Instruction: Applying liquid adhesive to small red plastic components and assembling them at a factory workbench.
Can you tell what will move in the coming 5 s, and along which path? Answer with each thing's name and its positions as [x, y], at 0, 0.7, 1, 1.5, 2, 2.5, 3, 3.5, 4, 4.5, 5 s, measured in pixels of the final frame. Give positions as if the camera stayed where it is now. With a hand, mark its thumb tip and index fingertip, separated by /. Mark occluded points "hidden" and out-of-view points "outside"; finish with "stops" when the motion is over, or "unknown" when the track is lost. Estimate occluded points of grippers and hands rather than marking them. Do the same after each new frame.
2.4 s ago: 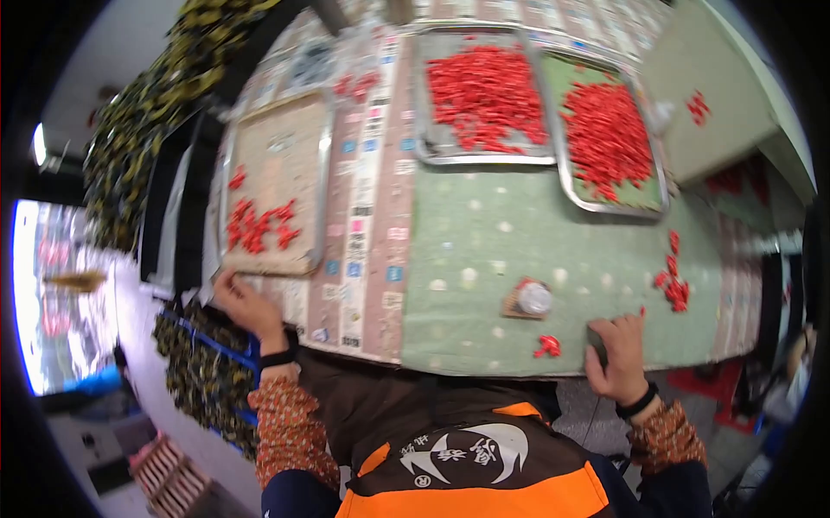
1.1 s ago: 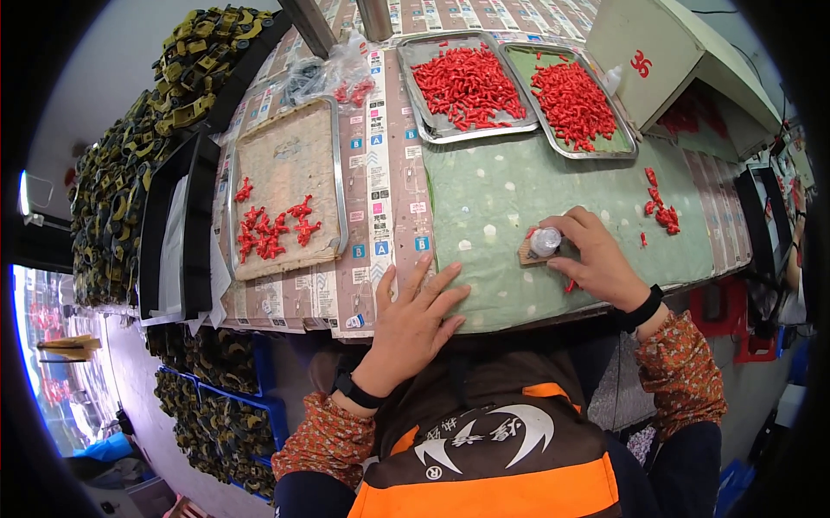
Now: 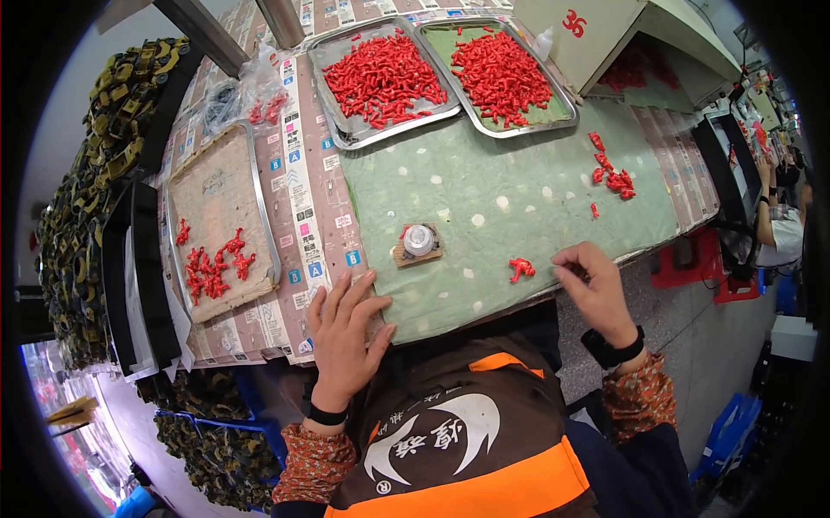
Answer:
red plastic toy figure: [521, 269] [483, 270] [442, 302] [428, 315] [450, 324] [438, 312] [431, 313] [422, 309] [410, 309] stops
small red plastic limb piece: [594, 210] [594, 210] [594, 210] [594, 210] [594, 210] [595, 209] [587, 204] [557, 218] [455, 257] [435, 237] [432, 236]
left hand: [389, 325]/[382, 304] [439, 336]/[441, 308] [444, 318]/[436, 296] [429, 326]/[421, 315] [446, 332]/[440, 321] [438, 317]/[437, 303] [430, 316]/[430, 301] [426, 317]/[424, 296] [413, 317]/[415, 298] stops
right hand: [562, 275]/[560, 258] [491, 280]/[482, 266] [455, 310]/[453, 298] [449, 319]/[447, 300] [487, 323]/[486, 305] [598, 215]/[602, 212] [593, 210]/[597, 202] [561, 223]/[564, 215] [467, 263]/[462, 249] [454, 237]/[442, 228] [450, 238]/[437, 227]

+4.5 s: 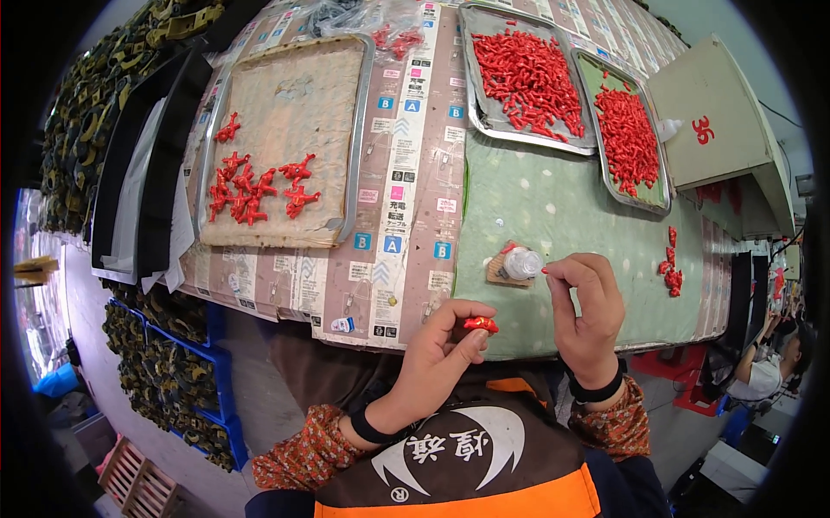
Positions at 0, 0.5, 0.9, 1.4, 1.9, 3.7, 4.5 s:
red plastic toy figure: [480, 324] [480, 326] [482, 326] [476, 317] [480, 328] [482, 378] [480, 373]
small red plastic limb piece: [545, 271] [539, 267] [542, 266] [548, 275] [540, 294] [503, 388] [502, 370]
left hand: [481, 333]/[488, 313] [481, 335]/[490, 314] [482, 334]/[491, 314] [475, 326]/[485, 304] [477, 335]/[488, 312] [479, 380]/[491, 367] [460, 361]/[480, 363]
right hand: [559, 277]/[560, 268] [551, 276]/[553, 263] [558, 275]/[557, 265] [561, 275]/[556, 268] [552, 294]/[543, 290] [506, 389]/[516, 382] [507, 380]/[512, 363]

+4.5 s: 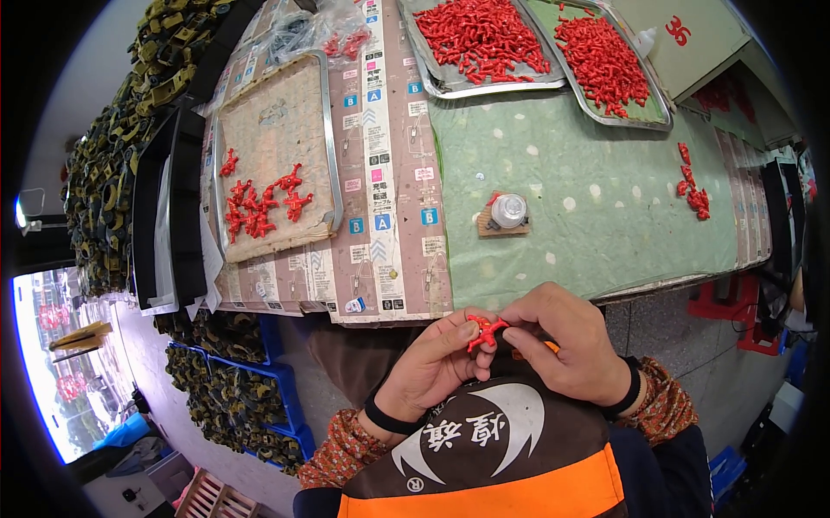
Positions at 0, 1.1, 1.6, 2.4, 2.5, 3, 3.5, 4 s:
red plastic toy figure: [486, 332] [491, 343] [491, 341] [477, 334] [478, 334] [467, 325] [473, 318] [477, 328]
left hand: [467, 322]/[491, 323] [477, 333]/[496, 331] [477, 332]/[495, 328] [464, 320]/[478, 320] [462, 319]/[477, 320] [448, 312]/[483, 321] [450, 311]/[479, 314] [461, 319]/[482, 329]

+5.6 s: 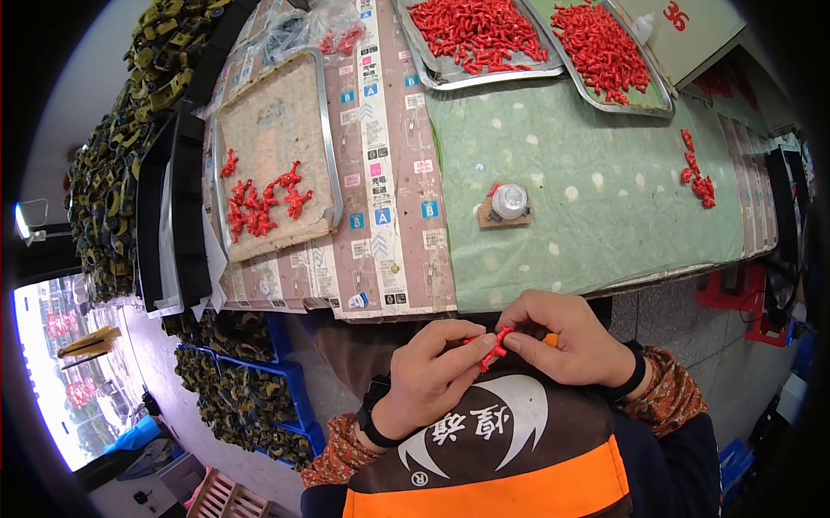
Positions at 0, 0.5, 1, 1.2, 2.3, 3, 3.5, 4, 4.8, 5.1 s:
red plastic toy figure: [495, 348] [489, 349] [482, 349] [481, 353] [486, 367] [487, 367] [479, 355] [469, 355] [277, 196] [283, 185]
left hand: [482, 359]/[493, 339] [486, 384]/[491, 330] [487, 360]/[482, 338] [486, 365]/[483, 344] [492, 375]/[491, 358] [491, 377]/[489, 359] [468, 357]/[475, 350] [461, 353]/[463, 360] [301, 199]/[278, 181] [344, 246]/[333, 224]
right hand: [510, 341]/[507, 330] [518, 343]/[516, 331] [517, 348]/[509, 331] [520, 353]/[511, 336] [521, 377]/[513, 355] [524, 374]/[514, 353] [508, 357]/[506, 337] [498, 359]/[495, 346] [604, 215]/[605, 211] [617, 195]/[617, 192]

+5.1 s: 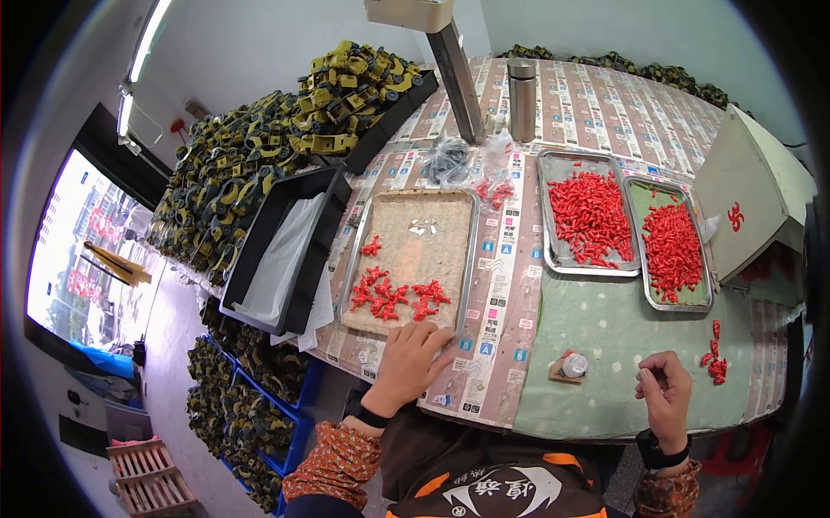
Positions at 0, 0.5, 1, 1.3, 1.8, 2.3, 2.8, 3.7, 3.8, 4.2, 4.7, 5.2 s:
metal tray with beige liner: [412, 263] [407, 290] [400, 231] [395, 213] [409, 278] [444, 359] [401, 277] [420, 273] stops
scissors with red and yellow handles: hidden hidden hidden [391, 221] [391, 221] [391, 221] [391, 221] [391, 221] [391, 221] [397, 189] [381, 139] [480, 400]
left hand: [446, 354]/[447, 336] [408, 389]/[417, 378] [383, 302]/[386, 295] [362, 286]/[359, 282] [419, 367]/[419, 361] [468, 462]/[470, 455] [429, 359]/[430, 352] [436, 302]/[430, 296] [408, 245]/[402, 244] [393, 181]/[391, 179] [387, 146]/[384, 133] [481, 441]/[486, 444]
right hand: [645, 372]/[645, 370] [644, 381]/[645, 378] [664, 383]/[665, 381] [659, 407]/[660, 405] [627, 426]/[627, 423] [490, 416]/[491, 403] [475, 368]/[476, 345] [522, 425]/[517, 415] [537, 428]/[529, 419] [551, 430]/[538, 413] [550, 428]/[543, 415] [549, 417]/[544, 410]

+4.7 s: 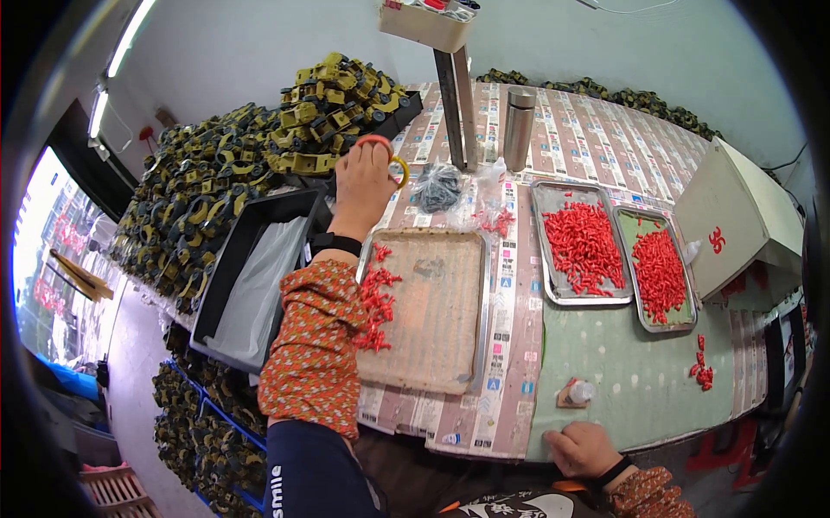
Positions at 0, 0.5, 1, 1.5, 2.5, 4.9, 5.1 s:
scissors with red and yellow handles: [377, 162] [499, 436] [575, 442] [523, 466] [476, 417] [415, 370] [309, 393]
left hand: [386, 170]/[384, 155] [504, 475]/[510, 478] [562, 493]/[570, 489] [504, 497]/[503, 463] [408, 456]/[401, 432] outside outside
right hand: [557, 451]/[551, 440] [555, 442]/[552, 436] [579, 461]/[561, 452] [519, 490]/[525, 473] [492, 437]/[503, 421] [427, 395]/[422, 380] [316, 402]/[315, 395]

